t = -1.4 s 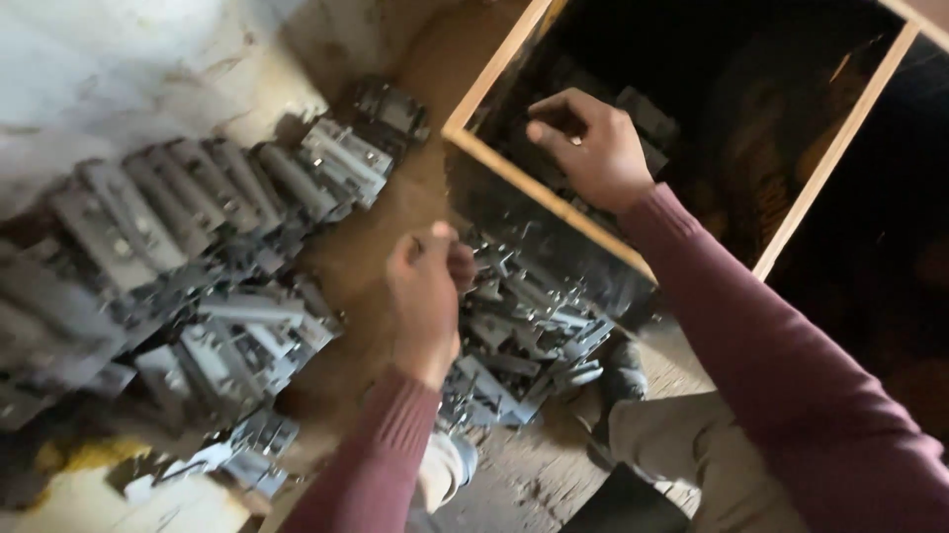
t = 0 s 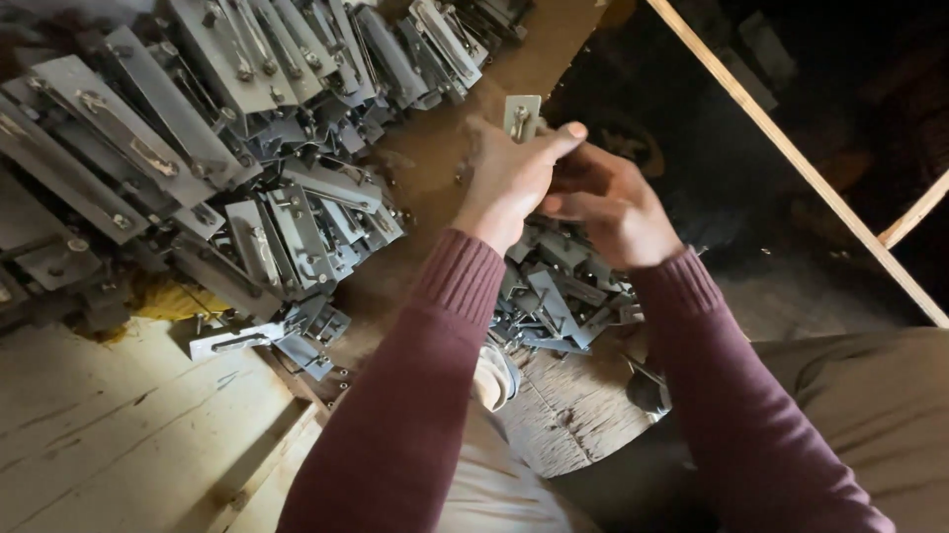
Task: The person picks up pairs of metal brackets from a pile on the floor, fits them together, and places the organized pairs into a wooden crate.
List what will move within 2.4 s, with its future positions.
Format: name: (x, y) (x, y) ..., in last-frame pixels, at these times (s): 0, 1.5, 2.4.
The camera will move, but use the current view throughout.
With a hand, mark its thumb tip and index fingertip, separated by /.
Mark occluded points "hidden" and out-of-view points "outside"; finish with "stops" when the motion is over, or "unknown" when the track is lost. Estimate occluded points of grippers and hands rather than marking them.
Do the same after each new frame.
grey metal bracket with bolts: (519, 136) (674, 221) (703, 188)
grey metal bracket with bolts: hidden (761, 229) (702, 222)
left hand: (586, 125)/(479, 126) (639, 126)/(734, 172) (702, 205)/(692, 163)
right hand: (552, 206)/(527, 149) (823, 180)/(744, 175) (737, 250)/(669, 212)

